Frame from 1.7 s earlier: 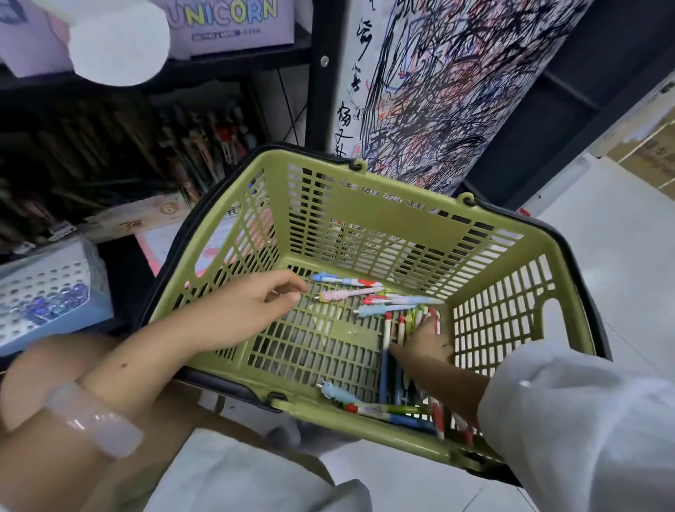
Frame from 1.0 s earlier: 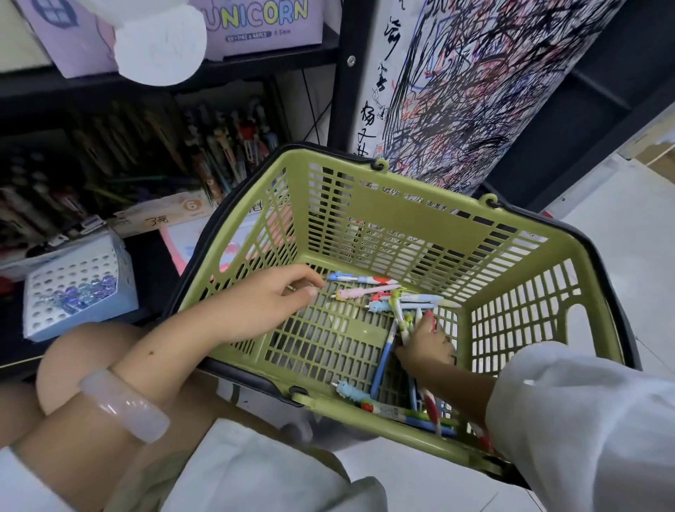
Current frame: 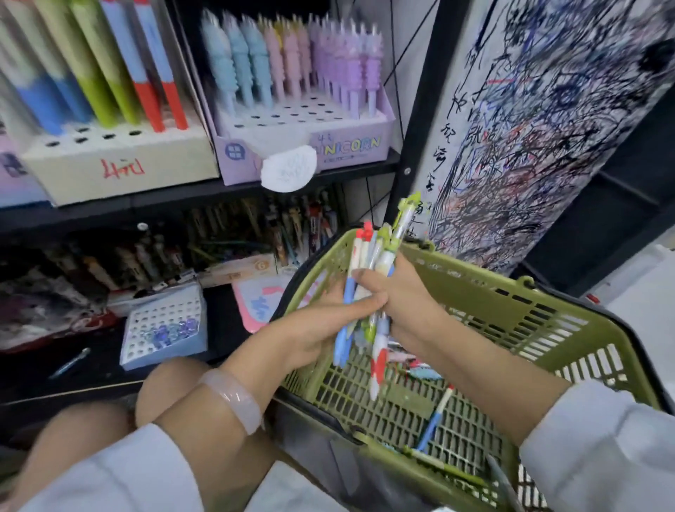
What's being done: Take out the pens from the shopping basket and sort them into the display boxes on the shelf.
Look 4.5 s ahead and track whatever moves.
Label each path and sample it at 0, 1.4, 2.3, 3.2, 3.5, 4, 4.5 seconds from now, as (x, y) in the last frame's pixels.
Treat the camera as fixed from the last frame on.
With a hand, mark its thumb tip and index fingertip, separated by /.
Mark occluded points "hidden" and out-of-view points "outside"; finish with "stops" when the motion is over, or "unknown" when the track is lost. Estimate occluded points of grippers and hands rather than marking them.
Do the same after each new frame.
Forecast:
green and white pen: (399, 232) outside outside outside outside hidden hidden
blue and white pen with orange grip: (380, 354) outside outside outside outside outside outside
blue and white pen with red top: (349, 296) outside outside outside outside outside outside
left hand: (393, 293)/(379, 267) outside outside outside outside outside outside
right hand: (354, 273)/(356, 249) outside outside outside outside outside outside

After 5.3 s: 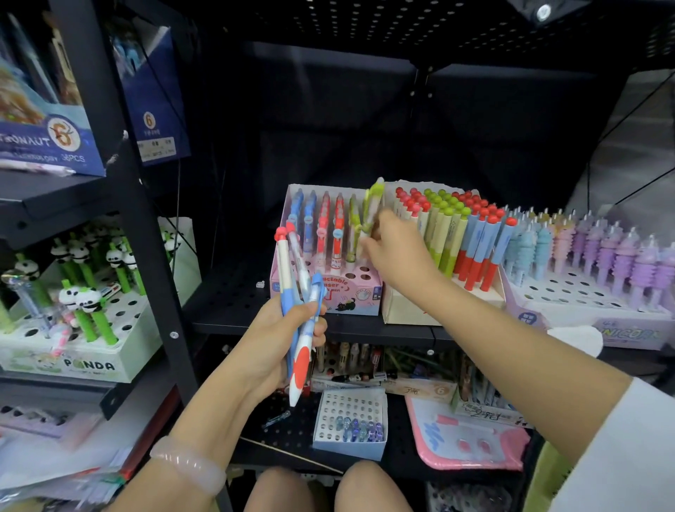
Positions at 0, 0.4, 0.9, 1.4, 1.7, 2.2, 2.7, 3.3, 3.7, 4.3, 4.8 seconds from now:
green and white pen: (370, 216) (366, 232) (367, 234) hidden hidden hidden hidden hidden hidden hidden hidden
blue and white pen with orange grip: (305, 343) (302, 345) (300, 338) (304, 243) (293, 217) (290, 242) (291, 237) (293, 232) stops
pink and white pen: (299, 264) (296, 266) (284, 261) (258, 267) (260, 273) (258, 275) (261, 266) (317, 213) (302, 237) stops
light blue unicorn pen: hidden hidden hidden hidden (245, 286) (230, 290) (234, 286) (283, 294) (268, 295) (316, 304) (527, 239)
blue and white pen with red top: hidden hidden hidden (248, 294) (242, 297) (224, 298) (228, 291) (266, 300) (250, 305) (294, 299) (454, 273)
blue and white pen with red top: (287, 299) (283, 303) (271, 304) (241, 310) (233, 316) (220, 319) (223, 312) (255, 307) (238, 312) (280, 303) (449, 283)
left hand: (317, 302)/(324, 305) (315, 306)/(322, 310) (311, 295)/(316, 284) (273, 290)/(283, 288) (268, 298)/(278, 293) (251, 299)/(267, 303) (254, 291)/(268, 289) (278, 289)/(292, 300) (265, 291)/(275, 300) (304, 281)/(322, 283) (478, 279)/(485, 294)
right hand: (363, 232)/(369, 230) (360, 244)/(372, 254) (361, 248)/(375, 259) (325, 189)/(325, 196) (294, 172)/(305, 176) (274, 199)/(294, 203) (260, 219)/(265, 239) (318, 192)/(328, 191) (305, 215)/(309, 210) (335, 284)/(314, 276) (483, 258)/(489, 275)

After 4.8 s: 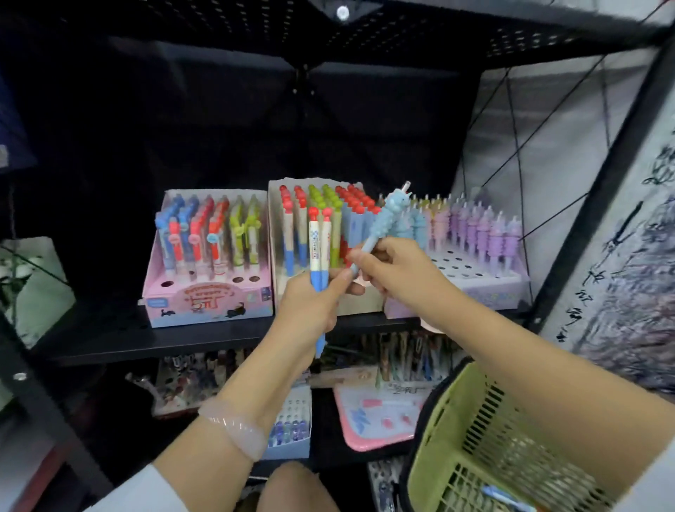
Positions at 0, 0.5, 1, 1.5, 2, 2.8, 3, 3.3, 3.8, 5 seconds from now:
light blue unicorn pen: (382, 225) (431, 224) (417, 229) (401, 240) hidden hidden hidden hidden hidden hidden
blue and white pen with red top: (326, 264) (377, 272) (356, 272) (337, 275) (323, 211) (289, 243) stops
blue and white pen with red top: (315, 274) (364, 282) (343, 282) (323, 289) (256, 286) (273, 286) (306, 223) (297, 238) (305, 237) (305, 237)
pink unicorn pen: hidden hidden hidden hidden hidden hidden hidden hidden outside (520, 499)
blue and white pen with orange grip: hidden hidden hidden hidden hidden hidden hidden hidden outside (518, 485)
left hand: (348, 267)/(354, 281) (377, 268)/(384, 276) (355, 273)/(367, 270) (337, 277)/(347, 274) (256, 279)/(277, 280) (271, 283)/(280, 279) (266, 288)/(267, 270) (261, 302)/(264, 285) (385, 351)/(403, 346) (498, 463)/(516, 469)
right hand: (348, 247)/(353, 262) (417, 227)/(426, 231) (405, 237)/(415, 245) (400, 222)/(406, 228) (327, 177)/(330, 187) (269, 251)/(271, 266) (313, 195)/(311, 208) (293, 225)/(299, 235) (385, 302)/(377, 307) outside/(530, 495)

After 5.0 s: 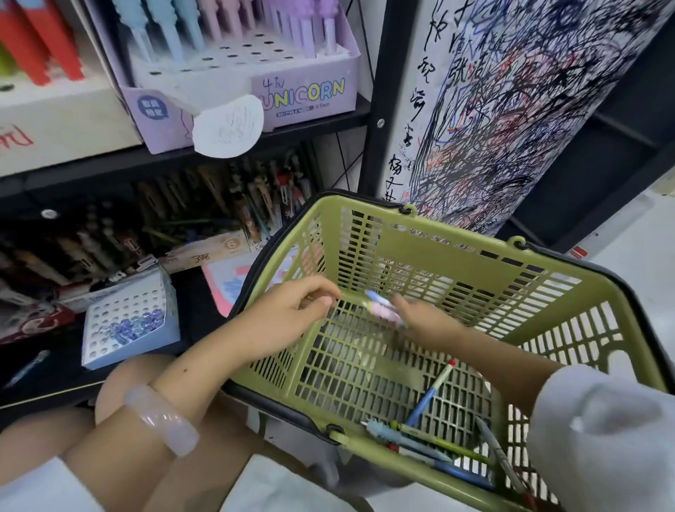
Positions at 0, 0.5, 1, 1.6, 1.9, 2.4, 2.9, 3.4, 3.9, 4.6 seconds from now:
pink unicorn pen: (384, 311) (254, 166) outside outside outside outside outside outside outside hidden
light blue unicorn pen: hidden (275, 263) outside (10, 93) outside outside outside outside outside outside
blue and white pen with orange grip: (382, 301) (313, 256) outside outside outside outside outside outside outside outside
left hand: (332, 296)/(350, 296) (309, 264)/(311, 233) (135, 197)/(142, 172) (131, 125)/(119, 142) outside/(78, 8) outside outside outside outside outside
right hand: (397, 322)/(391, 306) (244, 197)/(234, 176) (43, 115)/(73, 135) outside outside outside outside outside outside outside

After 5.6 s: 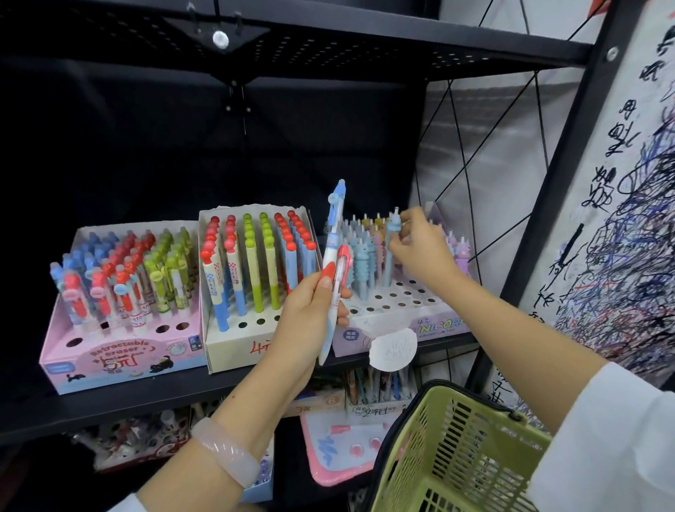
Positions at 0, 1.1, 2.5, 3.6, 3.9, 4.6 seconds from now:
pink and white pen: (342, 277) (157, 263) hidden hidden hidden hidden
blue and white pen with orange grip: (331, 248) (70, 260) (41, 305) hidden hidden hidden
left hand: (327, 273)/(348, 273) (86, 306)/(102, 301) (49, 348)/(44, 311) outside outside outside
right hand: (387, 235)/(394, 224) (160, 211)/(176, 217) (10, 280)/(48, 266) outside outside outside

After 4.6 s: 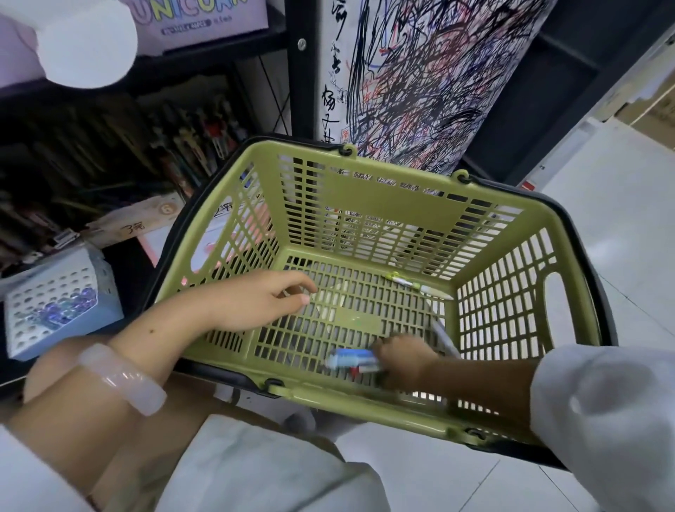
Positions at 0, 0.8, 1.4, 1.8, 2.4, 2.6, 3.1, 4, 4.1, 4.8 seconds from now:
light blue unicorn pen: (350, 361) (400, 290) (361, 245) (83, 101) outside outside outside outside outside hidden
blue and white pen with red top: (359, 354) (410, 286) (375, 247) (144, 191) outside outside outside outside outside hidden
bunch of assorted pens: (369, 366) (411, 295) (385, 266) (132, 203) outside outside outside outside outside outside
left hand: (314, 296)/(327, 291) (309, 297)/(324, 292) (300, 273)/(296, 289) (124, 137)/(148, 130) outside outside outside outside outside outside
right hand: (377, 367)/(376, 354) (430, 311)/(424, 280) (372, 274)/(381, 276) (109, 170)/(103, 171) outside outside outside outside outside unknown

